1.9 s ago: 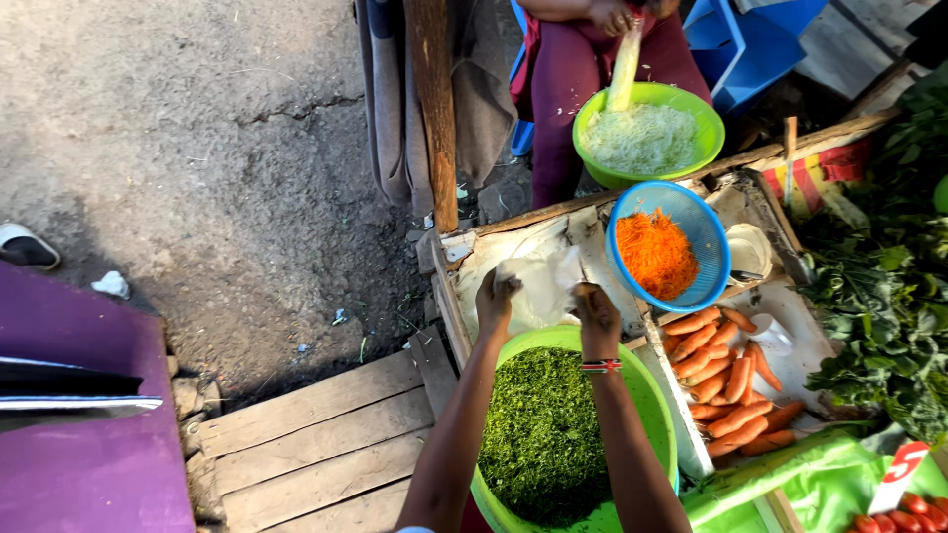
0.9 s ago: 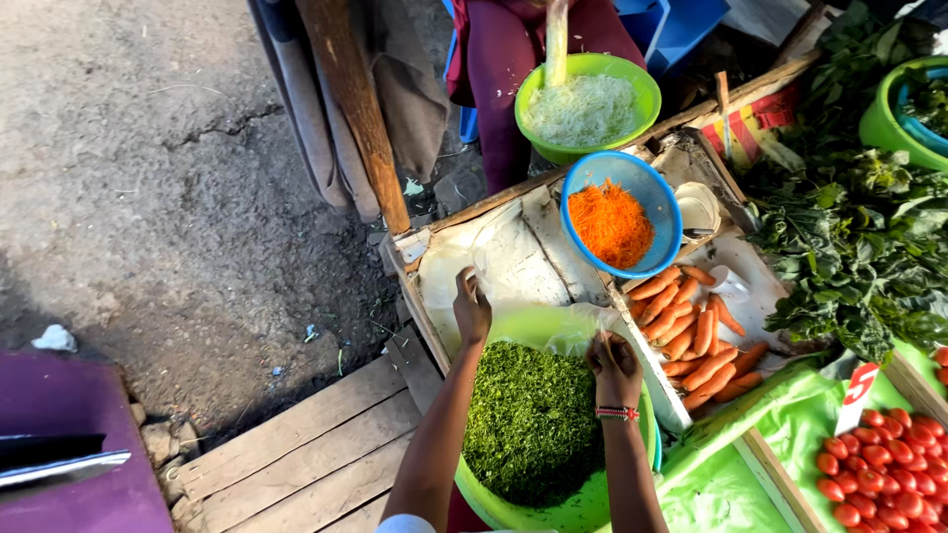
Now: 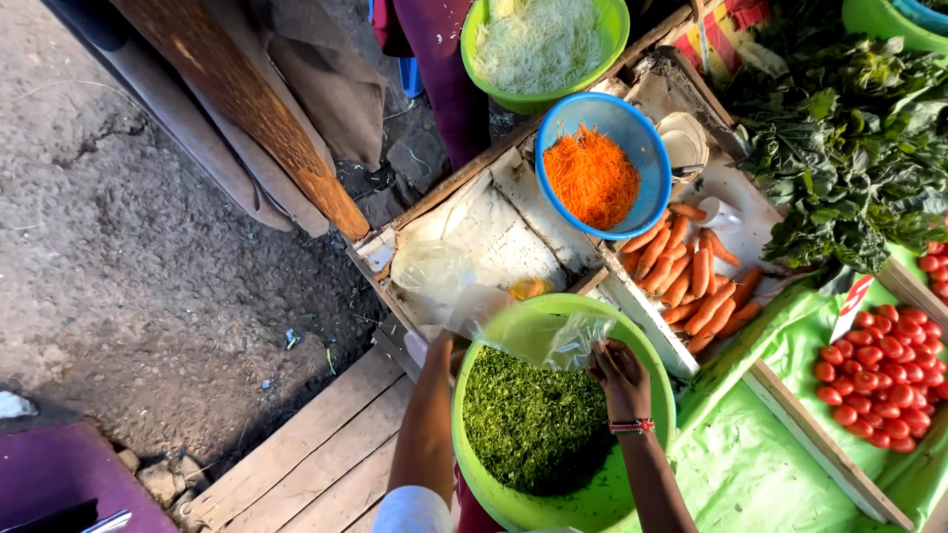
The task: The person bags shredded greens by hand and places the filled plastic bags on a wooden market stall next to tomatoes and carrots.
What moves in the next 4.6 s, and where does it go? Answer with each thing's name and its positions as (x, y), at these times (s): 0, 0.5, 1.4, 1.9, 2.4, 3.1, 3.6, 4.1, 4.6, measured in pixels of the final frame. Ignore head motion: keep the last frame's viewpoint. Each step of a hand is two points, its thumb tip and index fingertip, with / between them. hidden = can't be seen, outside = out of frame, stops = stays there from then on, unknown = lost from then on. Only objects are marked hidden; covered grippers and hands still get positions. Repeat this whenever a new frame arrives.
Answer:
clear plastic bag: (533, 332) (535, 345) (574, 373) (552, 439) (592, 444) (553, 431) (548, 447) (533, 431) (518, 484)
left hand: (465, 322)/(471, 327) (452, 340)/(446, 333) (561, 374)/(543, 335) (606, 425)/(603, 420) (566, 438)/(555, 416) (574, 459)/(565, 440) (532, 454)/(528, 444) (523, 446)/(525, 446) (506, 473)/(511, 479)
right hand: (603, 350)/(599, 349) (603, 359)/(598, 360) (617, 393)/(615, 381) (618, 434)/(623, 418) (642, 413)/(648, 416) (577, 454)/(572, 441) (574, 429)/(571, 426) (553, 450)/(551, 446) (480, 414)/(475, 391)

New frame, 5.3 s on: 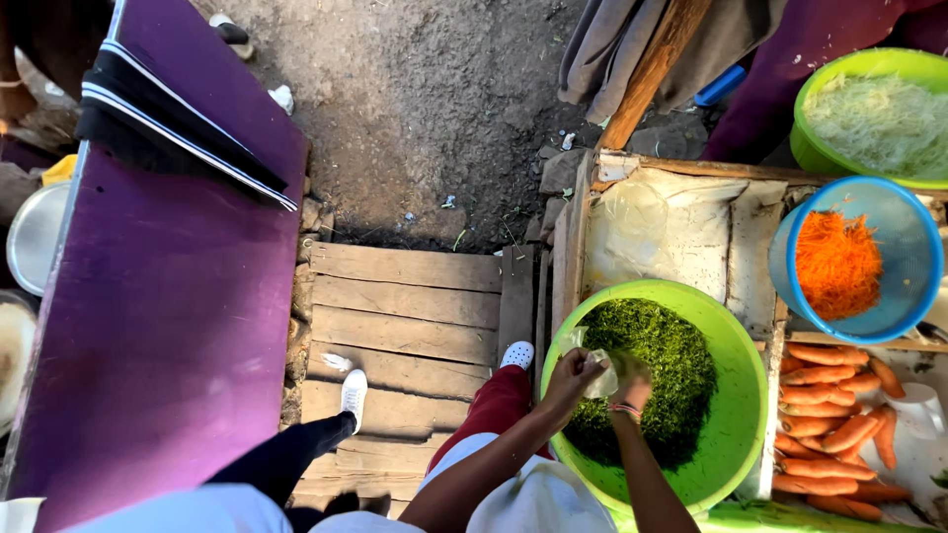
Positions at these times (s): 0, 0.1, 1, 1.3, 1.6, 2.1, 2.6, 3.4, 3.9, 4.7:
clear plastic bag: (595, 370) (604, 377) (597, 380) (602, 382) (602, 378) (607, 391) (607, 391) (594, 377) (607, 393) (608, 381)
left hand: (604, 363)/(595, 368) (607, 366)/(600, 369) (606, 371)/(597, 368) (610, 374)/(603, 372) (613, 370)/(611, 370) (617, 388)/(612, 385) (621, 390)/(613, 386) (629, 391)/(628, 383) (630, 368)/(637, 366) (627, 374)/(634, 365)
right hand: (612, 360)/(622, 344) (591, 364)/(606, 353) (599, 378)/(612, 367) (566, 413)/(577, 395) (619, 383)/(635, 372) (643, 376)/(660, 361) (632, 366)/(643, 349) (658, 421)/(669, 397) (650, 406)/(660, 385) (633, 403)/(668, 382)

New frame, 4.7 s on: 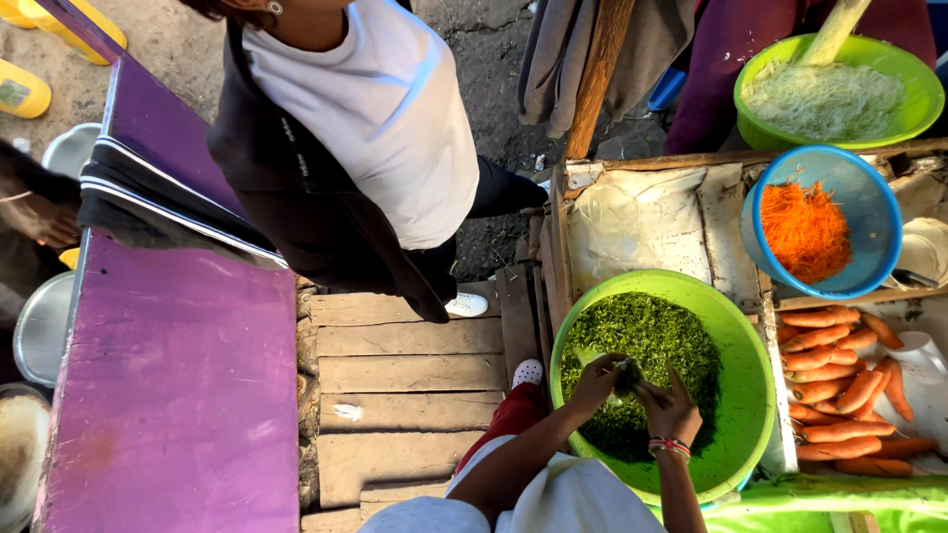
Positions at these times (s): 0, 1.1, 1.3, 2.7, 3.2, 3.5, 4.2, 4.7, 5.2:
clear plastic bag: (610, 373) (625, 382) (650, 391) (637, 365) (607, 351) (605, 352) (614, 347) stops
left hand: (626, 362)/(632, 353) (634, 380)/(635, 374) (652, 374)/(653, 369) (644, 340)/(638, 342) (603, 329)/(602, 337) (604, 335)/(602, 343) (611, 330)/(611, 336) stops
right hand: (637, 389)/(666, 363) (648, 391)/(654, 391) (664, 385)/(669, 386) (702, 382)/(703, 376) (643, 390)/(648, 373) (666, 370)/(675, 363) (583, 383)/(591, 364) (633, 392)/(631, 375) (615, 392)/(613, 376)

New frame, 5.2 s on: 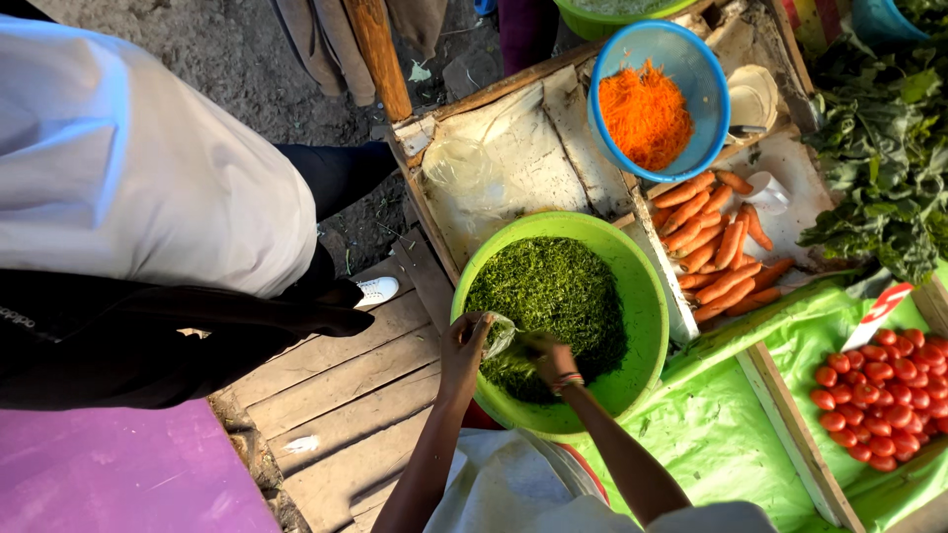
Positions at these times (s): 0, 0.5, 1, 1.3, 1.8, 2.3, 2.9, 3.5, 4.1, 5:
clear plastic bag: (498, 333) (496, 332) (531, 318) (525, 322) (546, 344) (552, 351) (543, 341) (550, 354) (564, 363) (541, 365)
left hand: (487, 317)/(491, 321) (486, 313)/(490, 317) (528, 307)/(529, 313) (538, 324)/(544, 320) (542, 350)/(545, 337) (546, 354)/(556, 345) (544, 347)/(552, 335) (537, 344)/(543, 333) (550, 348)/(550, 340) (531, 338)/(537, 340)
right hand: (525, 350)/(519, 336) (540, 330)/(540, 306) (589, 342)/(600, 317) (576, 365)/(577, 341) (558, 352)/(571, 337) (558, 355)/(569, 343) (564, 363)/(587, 330) (567, 348)/(574, 346) (582, 353)/(586, 351) (567, 369)/(565, 359)

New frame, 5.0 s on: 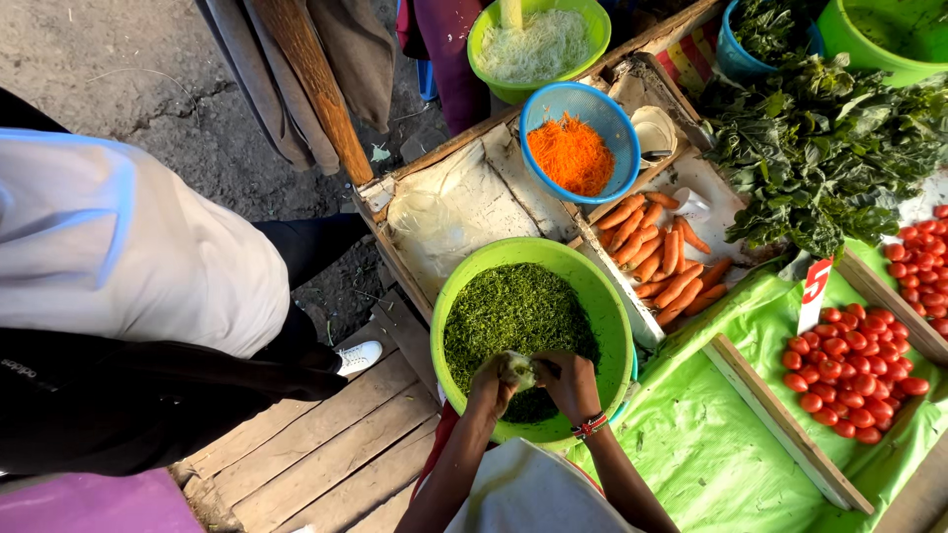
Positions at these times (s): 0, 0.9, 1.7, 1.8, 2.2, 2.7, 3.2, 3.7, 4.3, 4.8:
clear plastic bag: (517, 370) (497, 368) (464, 368) (467, 364) (470, 339) (461, 341) (462, 337) (466, 336) (479, 342) (477, 329)
left hand: (506, 351)/(512, 353) (483, 348)/(492, 352) (440, 354)/(446, 354) (441, 353)/(447, 352) (447, 330)/(456, 327) (437, 331)/(447, 328) (440, 328)/(447, 326) (444, 326)/(450, 326) (456, 330)/(460, 337) (457, 324)/(461, 325)
right hand: (537, 363)/(534, 354) (534, 353)/(527, 344) (478, 382)/(472, 369) (489, 389)/(481, 387) (477, 352)/(475, 333) (492, 360)/(486, 353) (473, 379)/(468, 375) (462, 378)/(458, 370) (485, 369)/(480, 352) (501, 368)/(499, 343)

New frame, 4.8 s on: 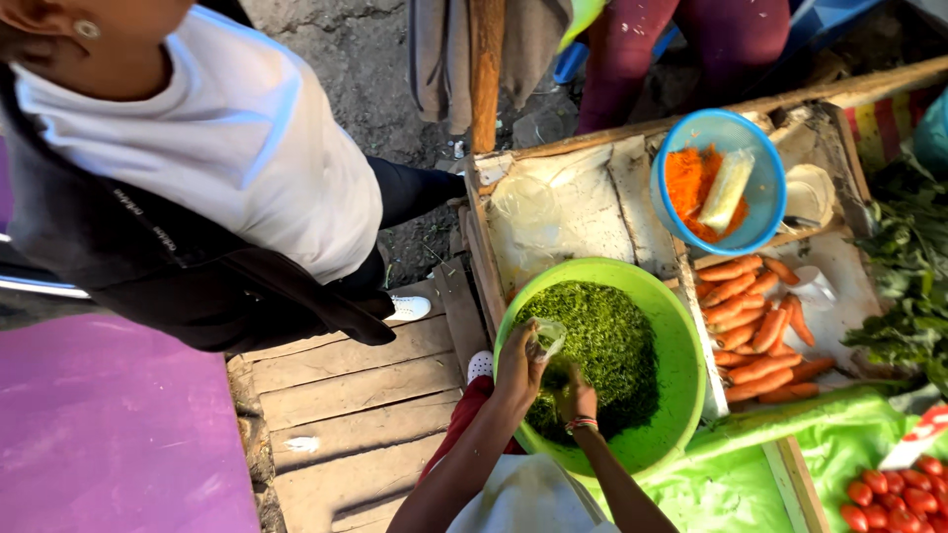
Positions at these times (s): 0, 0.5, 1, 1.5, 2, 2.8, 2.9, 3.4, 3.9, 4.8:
clear plastic bag: (547, 339) (544, 353) (548, 360) (556, 362) (556, 363) (575, 367) (583, 362) (591, 364) (568, 387) (554, 381)
left hand: (530, 327)/(532, 328) (565, 355)/(569, 355) (574, 372)/(577, 369) (593, 387)/(594, 380) (585, 380)/(587, 374) (566, 347)/(567, 343) (571, 352)/(575, 344) (572, 355)/(575, 350) (554, 364)/(559, 369) (543, 360)/(543, 362)
right hand: (554, 384)/(561, 359) (612, 402)/(616, 375) (587, 393)/(601, 377) (591, 386)/(607, 378) (589, 392)/(624, 367) (593, 381)/(596, 366) (602, 378)/(605, 367) (616, 384)/(617, 376) (594, 408)/(594, 399) (581, 408)/(573, 397)

